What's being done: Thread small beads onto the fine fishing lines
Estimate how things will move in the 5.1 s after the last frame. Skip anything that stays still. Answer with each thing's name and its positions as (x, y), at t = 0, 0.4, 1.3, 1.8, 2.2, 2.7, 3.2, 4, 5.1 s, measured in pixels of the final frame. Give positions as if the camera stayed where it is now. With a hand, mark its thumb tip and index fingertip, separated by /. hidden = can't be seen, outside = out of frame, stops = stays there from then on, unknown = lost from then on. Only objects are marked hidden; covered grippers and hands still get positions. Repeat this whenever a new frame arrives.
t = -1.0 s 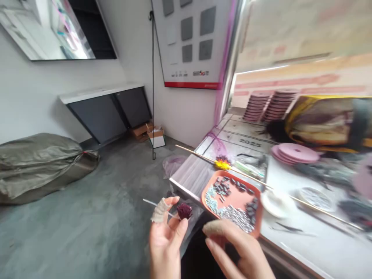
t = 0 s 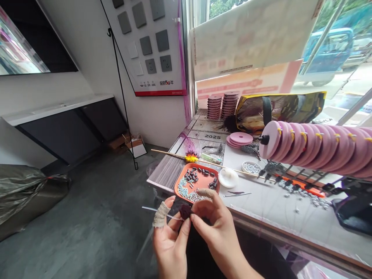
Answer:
dark purple bundle on a white tie: (185, 211) (184, 207) (185, 209) (185, 207) (185, 207) (185, 207) (180, 200) (165, 174) (174, 170)
left hand: (189, 217)/(172, 200) (187, 213)/(173, 198) (188, 213)/(172, 199) (186, 213)/(175, 199) (187, 212)/(176, 199) (186, 211)/(174, 199) (183, 203)/(169, 191) (165, 176)/(157, 163) (189, 196)/(188, 196)
right hand: (192, 216)/(196, 197) (192, 211)/(199, 194) (192, 213)/(198, 196) (192, 215)/(197, 196) (191, 213)/(197, 197) (191, 211)/(199, 198) (183, 200)/(192, 189) (173, 161)/(175, 163) (183, 192)/(193, 180)

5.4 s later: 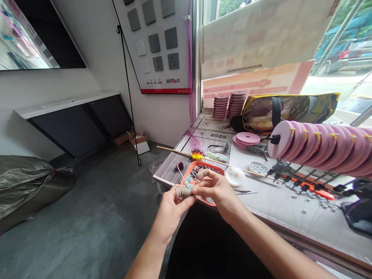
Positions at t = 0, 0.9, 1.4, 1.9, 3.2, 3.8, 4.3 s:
small bunch of dark purple line pieces: (194, 193) (191, 195) (187, 199) (183, 199) (163, 217) (155, 222) (159, 226)
lighter with a green button: (217, 157) (217, 157) (217, 157) (217, 157) (217, 157) (215, 161) (204, 177)
left hand: (197, 195)/(198, 194) (192, 198)/(191, 199) (189, 202)/(189, 205) (183, 204)/(182, 205) (161, 218)/(157, 223) (156, 223)/(151, 234) (160, 230)/(154, 239)
right hand: (192, 190)/(200, 179) (190, 200)/(197, 185) (188, 199)/(198, 189) (183, 202)/(193, 192) (217, 159)/(220, 155) (217, 161)/(217, 158) (199, 185)/(200, 189)

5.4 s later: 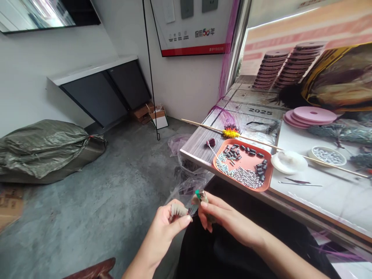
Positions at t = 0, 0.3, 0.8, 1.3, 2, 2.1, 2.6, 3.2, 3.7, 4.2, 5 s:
small bunch of dark purple line pieces: (190, 213) (190, 213) (189, 212) (188, 210) (183, 204) (183, 205) (183, 203) (182, 203) (183, 203) stops
lighter with a green button: (203, 199) (202, 199) (197, 210) (198, 202) (195, 206) (194, 204) (201, 200) (195, 205) stops
left hand: (192, 214)/(182, 224) (194, 216)/(183, 225) (197, 218)/(192, 224) (193, 212)/(180, 222) (186, 208)/(177, 218) (186, 207)/(176, 217) (184, 205)/(177, 214) (183, 204)/(176, 215) (185, 205)/(177, 215) (186, 206)/(178, 215) (186, 208)/(178, 218)
right hand: (200, 201)/(197, 208) (192, 213)/(196, 216) (194, 215)/(203, 220) (200, 197)/(199, 213) (192, 193)/(202, 218) (193, 192)/(200, 216) (182, 205)/(187, 210) (192, 193)/(202, 215) (191, 194)/(200, 215) stops

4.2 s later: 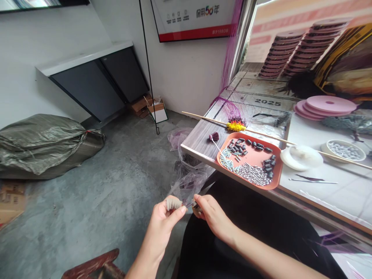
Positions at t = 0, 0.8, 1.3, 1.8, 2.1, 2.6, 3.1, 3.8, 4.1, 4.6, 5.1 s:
small bunch of dark purple line pieces: (185, 203) (187, 204) (187, 204) (188, 207) (189, 208) (190, 211) (190, 212) (190, 213) (190, 213) (192, 215) (189, 207)
lighter with a green button: (196, 205) (195, 205) (195, 205) (195, 205) (195, 205) (194, 205) (194, 206) (195, 208) (195, 208) (195, 209) (202, 199)
left hand: (187, 206)/(179, 215) (188, 208)/(179, 219) (188, 208)/(179, 219) (189, 210)/(181, 219) (190, 212)/(185, 219) (191, 215)/(190, 216) (191, 217)/(191, 215) (192, 220)/(190, 218) (192, 220)/(189, 218) (192, 220)/(190, 220) (190, 210)/(184, 221)
right hand: (193, 193)/(202, 216) (192, 193)/(201, 215) (193, 193)/(201, 217) (194, 192)/(200, 215) (192, 193)/(200, 216) (192, 193)/(199, 216) (193, 195)/(200, 217) (192, 195)/(200, 218) (192, 196)/(202, 217) (192, 196)/(201, 219) (201, 186)/(206, 210)

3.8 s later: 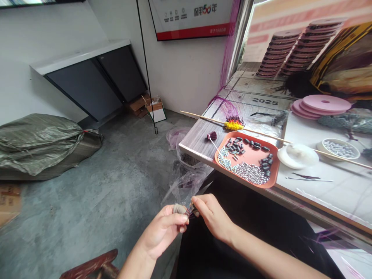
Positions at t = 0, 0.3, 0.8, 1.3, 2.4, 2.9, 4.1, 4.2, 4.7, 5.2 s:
small bunch of dark purple line pieces: (188, 213) (188, 213) (190, 215) (186, 207) (186, 205) (187, 206) (243, 259) (244, 262) hidden hidden
lighter with a green button: (193, 208) (193, 208) (193, 208) (200, 199) (195, 209) (196, 206) (246, 220) (245, 219) (248, 207) (247, 200)
left hand: (190, 220)/(188, 218) (189, 219)/(187, 218) (190, 220)/(188, 220) (188, 210)/(182, 221) (178, 207)/(184, 205) (178, 208)/(183, 207) (227, 245)/(222, 251) (229, 247)/(223, 255) (231, 234)/(212, 243) (234, 223)/(225, 230)
right hand: (190, 195)/(198, 217) (190, 196)/(200, 217) (190, 195)/(199, 218) (198, 186)/(204, 209) (192, 193)/(202, 219) (192, 190)/(202, 215) (249, 259)/(244, 263) (251, 263)/(248, 264) (247, 248)/(249, 243) (237, 220)/(244, 226)

